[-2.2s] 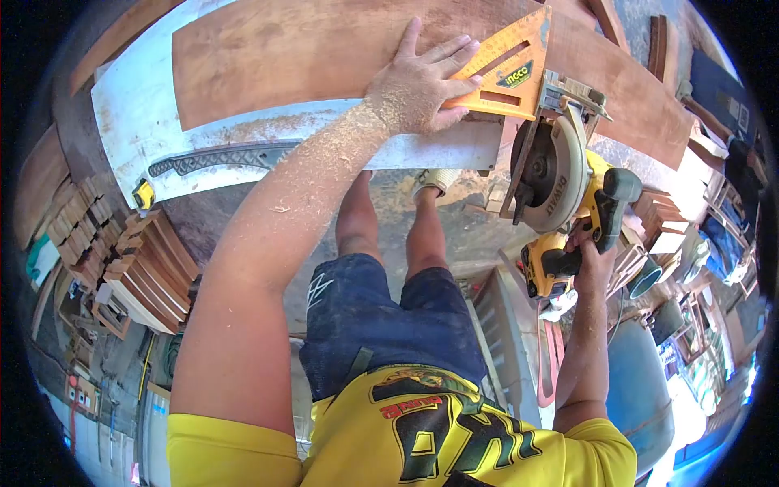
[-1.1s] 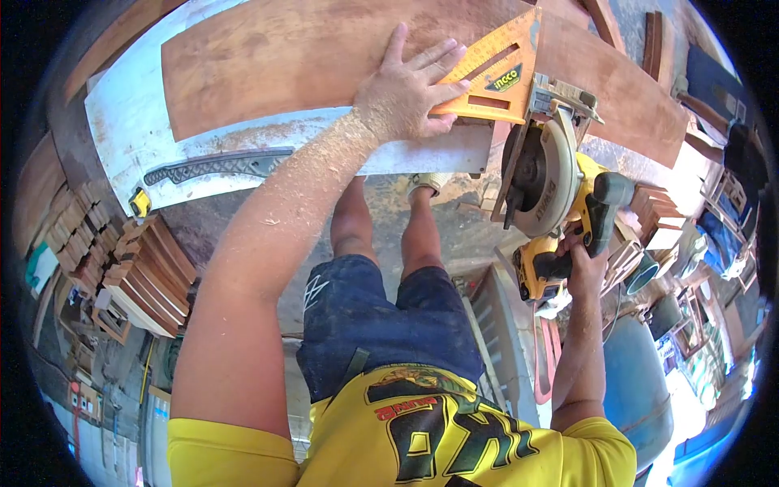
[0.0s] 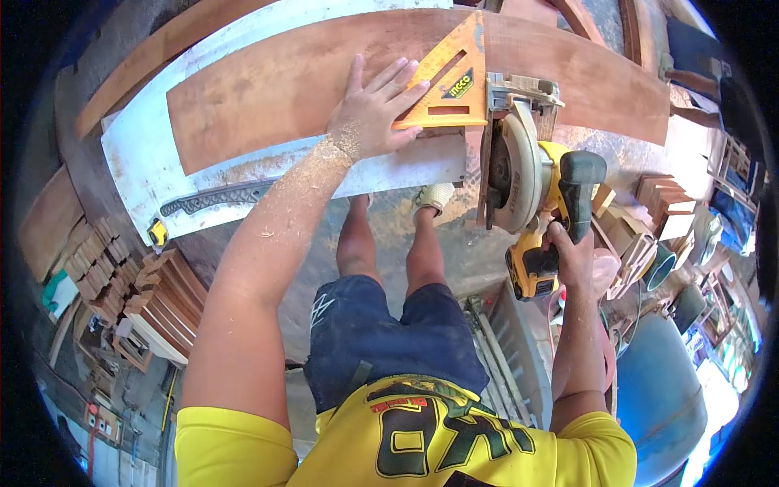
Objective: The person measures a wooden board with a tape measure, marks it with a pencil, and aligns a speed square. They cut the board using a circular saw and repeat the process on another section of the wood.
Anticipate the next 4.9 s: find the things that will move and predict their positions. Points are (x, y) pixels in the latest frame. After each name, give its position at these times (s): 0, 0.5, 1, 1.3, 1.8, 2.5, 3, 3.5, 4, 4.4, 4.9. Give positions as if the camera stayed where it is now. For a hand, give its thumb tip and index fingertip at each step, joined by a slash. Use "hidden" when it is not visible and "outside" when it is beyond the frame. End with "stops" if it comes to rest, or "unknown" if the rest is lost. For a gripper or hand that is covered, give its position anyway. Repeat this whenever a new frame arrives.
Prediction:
yellow and black circular saw: (536, 174) (537, 174) (532, 175) (536, 176) (536, 181) (533, 186) (534, 178) (538, 165) (543, 154) (544, 146) (545, 137)
right hand: (555, 221)/(553, 218) (554, 220)/(552, 217) (604, 218)/(556, 204) (596, 212)/(555, 201) (596, 215)/(549, 214) (591, 216)/(552, 220) (592, 212)/(554, 217) (597, 199)/(559, 203) (604, 187)/(563, 196) (607, 180)/(566, 188) (609, 172)/(567, 179)

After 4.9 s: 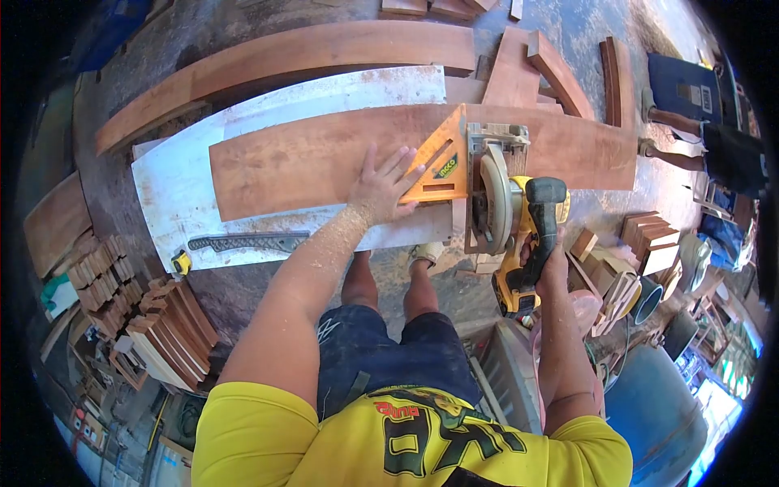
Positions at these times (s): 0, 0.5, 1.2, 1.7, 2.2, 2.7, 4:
yellow and black circular saw: (512, 205) (513, 199) (513, 187) (514, 175) (514, 162) (513, 149) (550, 230)
right hand: (563, 228)/(530, 236) (564, 221)/(532, 229) (568, 210)/(534, 219) (569, 197)/(534, 209) (572, 181)/(536, 190) (573, 161)/(538, 175) (564, 235)/(556, 241)

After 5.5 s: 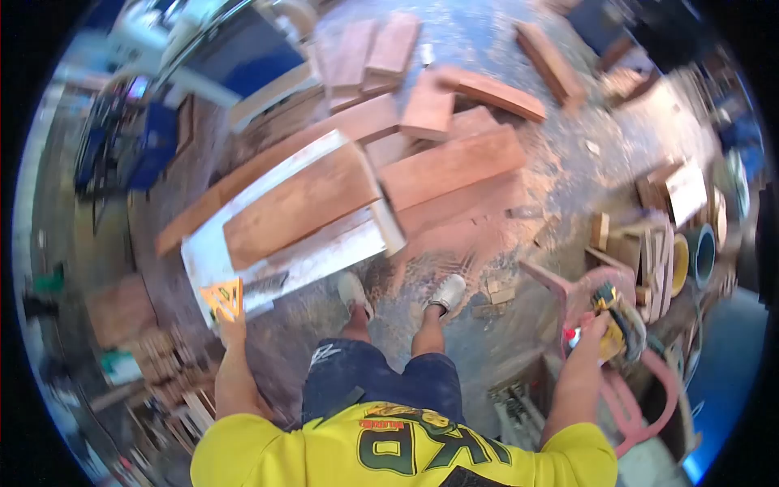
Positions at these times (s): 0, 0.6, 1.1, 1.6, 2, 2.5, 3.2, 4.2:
yellow and black circular saw: (615, 326) (548, 321) stops
orange speed square: (225, 298) (210, 286) (209, 267) stops
yellow tape measure: (217, 316) (217, 316) (217, 316) (213, 310) (252, 319) (272, 313) (219, 280) (237, 280)
left hand: (243, 311)/(216, 306) (220, 294)/(205, 297) (218, 283)/(203, 281) (218, 308)/(208, 309) (247, 309)/(263, 303) (273, 306)/(288, 299) (233, 269)/(234, 271) (233, 274)/(237, 274)
right hand: (607, 309)/(594, 310) (316, 222)/(320, 201) (313, 231)/(314, 198) (305, 231)/(311, 202) (257, 314)/(264, 304) (270, 308)/(276, 300) (384, 193)/(389, 198) (397, 189)/(402, 193)

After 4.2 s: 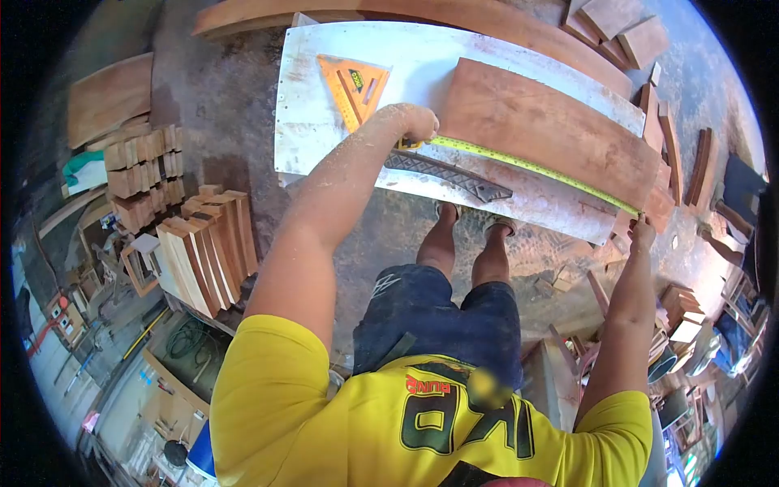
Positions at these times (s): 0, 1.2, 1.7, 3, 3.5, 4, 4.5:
wide reddish wooden board: (554, 131) (554, 131) (554, 131) (578, 130) (598, 123) (636, 141) (570, 134)
yellow tape measure: (409, 141) (418, 64) (428, 166) (394, 120) stops
left hand: (431, 139)/(428, 139) (444, 60)/(439, 65) (471, 168)/(452, 162) (509, 124)/(487, 104) (541, 153)/(519, 133) (560, 191)/(560, 173) (494, 181)/(490, 171)
right hand: (639, 210)/(635, 213) (657, 163)/(654, 167) (663, 192)/(656, 188) (669, 164)/(661, 159) (682, 149)/(675, 143) (671, 148)/(676, 107) (564, 104)/(554, 75)

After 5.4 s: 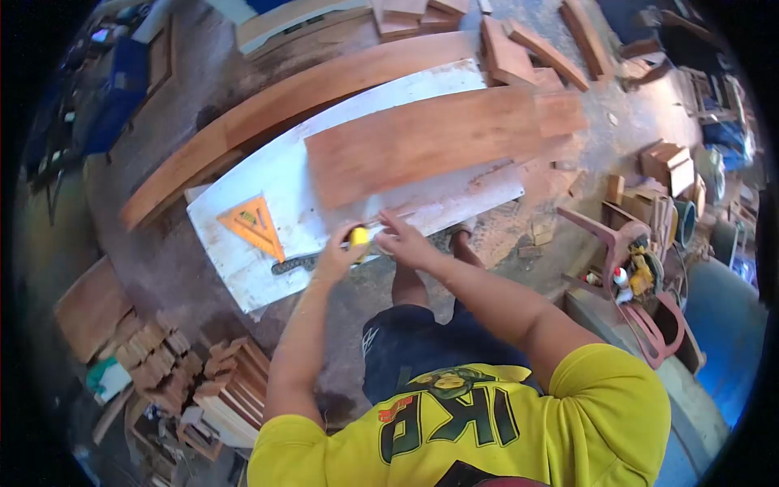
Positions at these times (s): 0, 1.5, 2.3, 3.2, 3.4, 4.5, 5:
yellow tape measure: (358, 236) (561, 146) stops
thin pencil: (408, 214) (408, 214) (408, 214) (521, 190) (551, 144) (553, 102) (552, 147)
left hand: (363, 245)/(358, 226) (343, 243)/(334, 240) (357, 236)/(347, 228) (520, 196)/(519, 189) (557, 161)/(556, 157) (548, 148)/(547, 145) (547, 154)/(546, 149)
right hand: (376, 239)/(380, 214) (565, 159)/(550, 142) (561, 156)/(548, 141) (564, 162)/(551, 143) (566, 161)/(552, 142) (558, 110)/(553, 113) (563, 154)/(551, 145)

